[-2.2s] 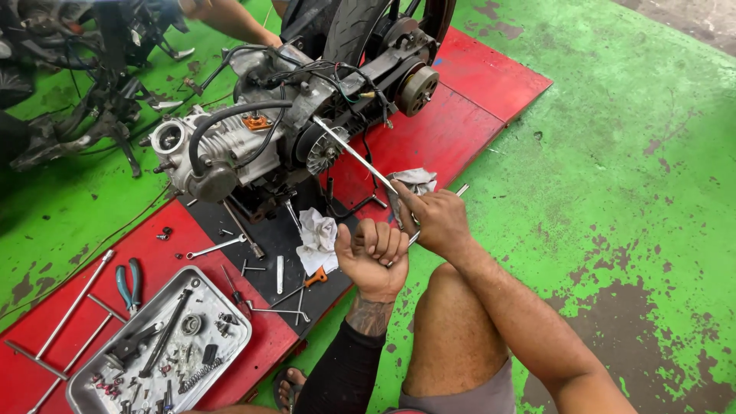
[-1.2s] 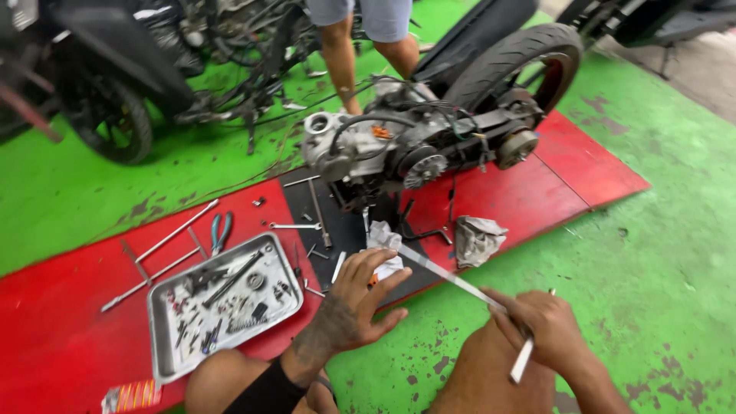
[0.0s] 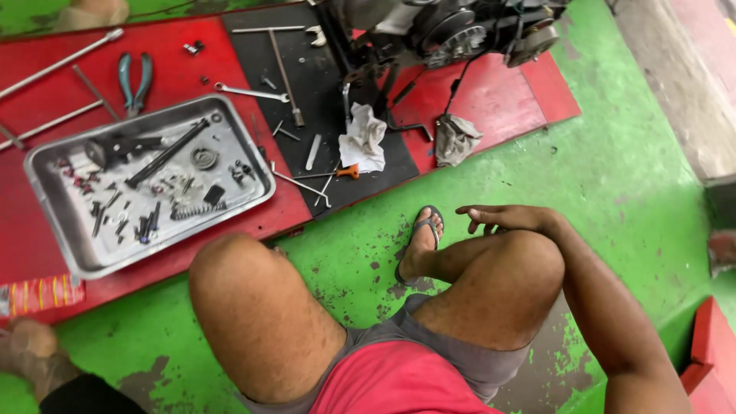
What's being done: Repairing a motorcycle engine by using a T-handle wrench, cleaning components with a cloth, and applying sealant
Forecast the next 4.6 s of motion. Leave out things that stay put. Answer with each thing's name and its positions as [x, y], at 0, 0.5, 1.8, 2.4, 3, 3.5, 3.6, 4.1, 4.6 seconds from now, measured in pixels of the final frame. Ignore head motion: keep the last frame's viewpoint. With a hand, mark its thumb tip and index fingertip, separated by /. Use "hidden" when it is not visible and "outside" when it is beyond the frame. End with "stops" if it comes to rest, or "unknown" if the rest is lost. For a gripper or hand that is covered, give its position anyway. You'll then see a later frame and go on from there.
chrome T-handle socket wrench: outside [35, 349] outside stops
round metal engine cap: [205, 159] [205, 159] [202, 163] [410, 93] [466, 101] [446, 129] [441, 136] [436, 135] [429, 134]
white cloth: [363, 140] [363, 140] [363, 140] [363, 140] [363, 138] [437, 84] [459, 91] [444, 120] [387, 106]
right hand: [471, 213]/[457, 212] [467, 197]/[444, 179] [415, 161]/[409, 165] [436, 102]/[403, 88] [488, 95]/[448, 81] [467, 112]/[438, 105] [455, 116]/[427, 112] [454, 112]/[416, 118] [444, 107]/[407, 107]

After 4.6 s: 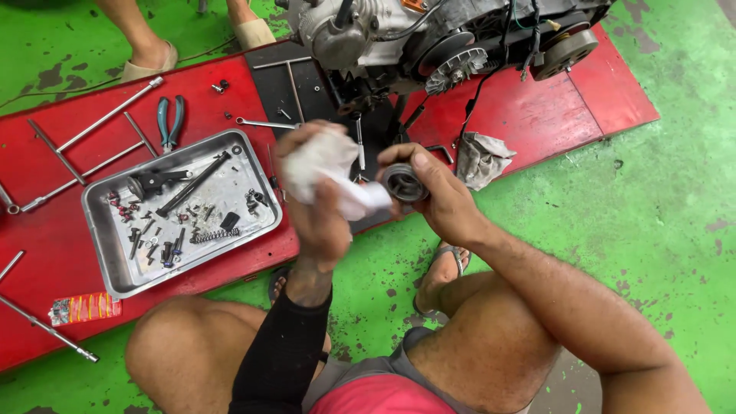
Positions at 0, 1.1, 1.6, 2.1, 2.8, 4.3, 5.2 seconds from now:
round metal engine cap: [404, 183] hidden hidden hidden hidden [404, 196] [442, 186]
white cloth: [328, 170] [408, 198] [388, 203] [372, 207] [395, 211] [316, 162] [411, 198]
left hand: [338, 168]/[327, 137] [421, 206]/[404, 194] unknown
right hand: [419, 154]/[384, 153] [418, 161]/[395, 162] [372, 156]/[363, 138] [408, 162]/[400, 166] [425, 170]/[388, 180] [395, 217]/[405, 210] [417, 198]/[425, 156]

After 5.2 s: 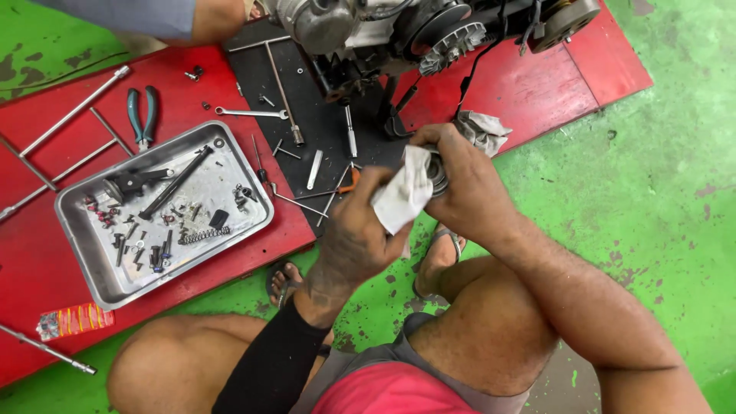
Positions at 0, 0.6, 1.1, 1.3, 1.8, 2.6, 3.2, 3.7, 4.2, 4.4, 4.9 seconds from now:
round metal engine cap: [434, 173] [428, 163] [429, 184] [431, 192] [420, 198] [412, 206] [418, 204] [412, 231] [413, 238] [415, 239] [420, 239]
white cloth: [404, 190] [397, 212] [415, 230] [362, 210] [401, 238] [401, 248] [390, 238] [375, 265] [374, 283] [375, 286] [376, 289]
left hand: [417, 216]/[402, 178] [412, 236]/[397, 200] [409, 215]/[426, 214] [367, 201]/[377, 186] [387, 215]/[424, 218] [391, 227]/[414, 222] [403, 219]/[420, 217] [389, 246]/[418, 253] [386, 261]/[402, 254] [377, 254]/[408, 255] [385, 251]/[414, 259]
right hand: [409, 186]/[415, 143] [408, 183]/[417, 133] [401, 211]/[413, 161] [408, 210]/[407, 175] [400, 219]/[402, 184] [390, 223]/[384, 199] [409, 222]/[396, 195] [393, 266]/[399, 243] [410, 277]/[388, 248] [409, 279]/[394, 250] [414, 279]/[397, 251]

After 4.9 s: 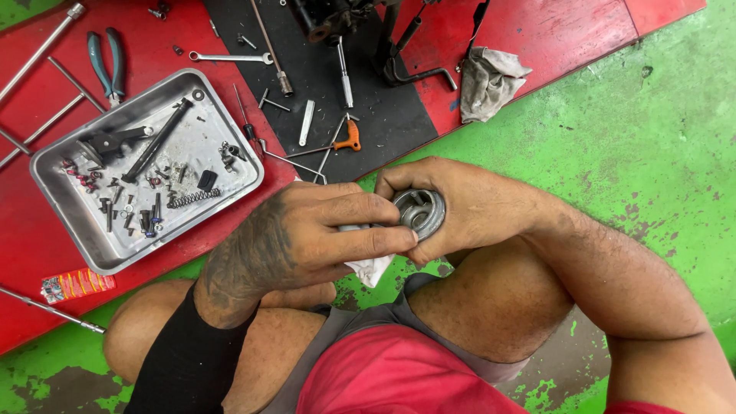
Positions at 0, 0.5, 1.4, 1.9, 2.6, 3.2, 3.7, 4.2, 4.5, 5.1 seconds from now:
round metal engine cap: [420, 212] [421, 215] [436, 109] [475, 124] [540, 95] [478, 148] [365, 159] [388, 140] stops
white cloth: [370, 267] [371, 271] [313, 175] stops
red and yellow sealant packet: [78, 284] [78, 284] [78, 284] [78, 284] [83, 268] outside [294, 132] [321, 158] [329, 163] [343, 165]
left hand: [377, 229]/[410, 240] [382, 247]/[404, 247] [381, 117]/[384, 97] [301, 168]/[321, 151] [113, 257]/[66, 288] outside [270, 188]/[257, 145] [294, 140]/[296, 111] [308, 135]/[301, 106] [323, 148]/[323, 115]
right hand: [412, 257]/[393, 226] [414, 262]/[402, 230] [420, 138]/[418, 93] [463, 160]/[444, 112] [525, 66]/[503, 59] [446, 104]/[435, 92] [330, 134]/[325, 128] [341, 134]/[341, 133] [341, 134]/[338, 143] [340, 144]/[342, 148]

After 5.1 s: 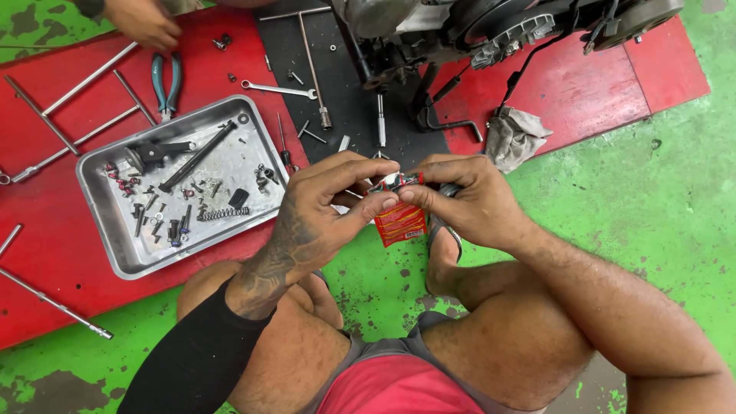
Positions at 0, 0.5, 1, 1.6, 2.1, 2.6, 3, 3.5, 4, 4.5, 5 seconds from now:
round metal engine cap: [449, 191] [450, 197] [449, 195] [448, 199] [463, 159] [473, 187] [482, 215] [472, 213] [469, 215] [472, 212] [473, 204]
red and yellow sealant packet: [399, 212] [405, 228] [407, 233] [412, 229] [376, 172] [375, 193] stops
left hand: [393, 197]/[398, 168] [392, 198]/[395, 181] [395, 196]/[396, 177] [396, 192]/[395, 167] [343, 163]/[328, 126] [339, 158]/[321, 135] [395, 247]/[431, 214] [404, 252]/[437, 217] [396, 239]/[435, 212] [391, 247]/[434, 220] [389, 282]/[437, 264]
right hand: [401, 193]/[400, 195] [401, 200]/[392, 198] [400, 198]/[398, 209] [405, 195]/[410, 206] [470, 162]/[444, 136] [484, 220]/[460, 154] [515, 248]/[474, 177] [502, 247]/[468, 174] [500, 250]/[462, 176] [498, 249]/[469, 173] [495, 243]/[477, 166]

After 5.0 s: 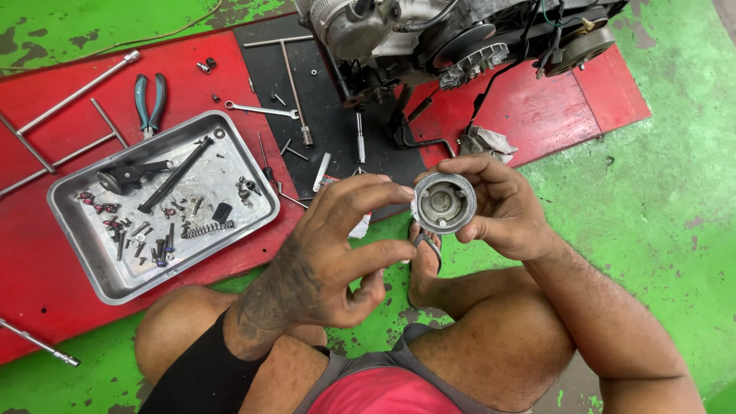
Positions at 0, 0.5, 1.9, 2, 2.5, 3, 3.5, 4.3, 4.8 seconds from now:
round metal engine cap: [444, 202] [451, 194] [449, 202] [451, 200] [448, 205] [450, 203] [446, 194] [436, 172] [439, 190]
left hand: [368, 274]/[412, 252] [381, 272]/[406, 240] [387, 267]/[402, 242] [387, 259]/[404, 234] [383, 257]/[398, 232] [395, 264]/[398, 247] [406, 268]/[403, 247] [385, 275]/[382, 244] [393, 262]/[384, 249]
right hand: [464, 235]/[446, 168] [462, 234]/[460, 162] [455, 243]/[453, 163] [457, 243]/[455, 163] [457, 247]/[451, 168] [446, 243]/[458, 168] [438, 233]/[459, 162] [442, 211]/[444, 137] [434, 231]/[464, 175]

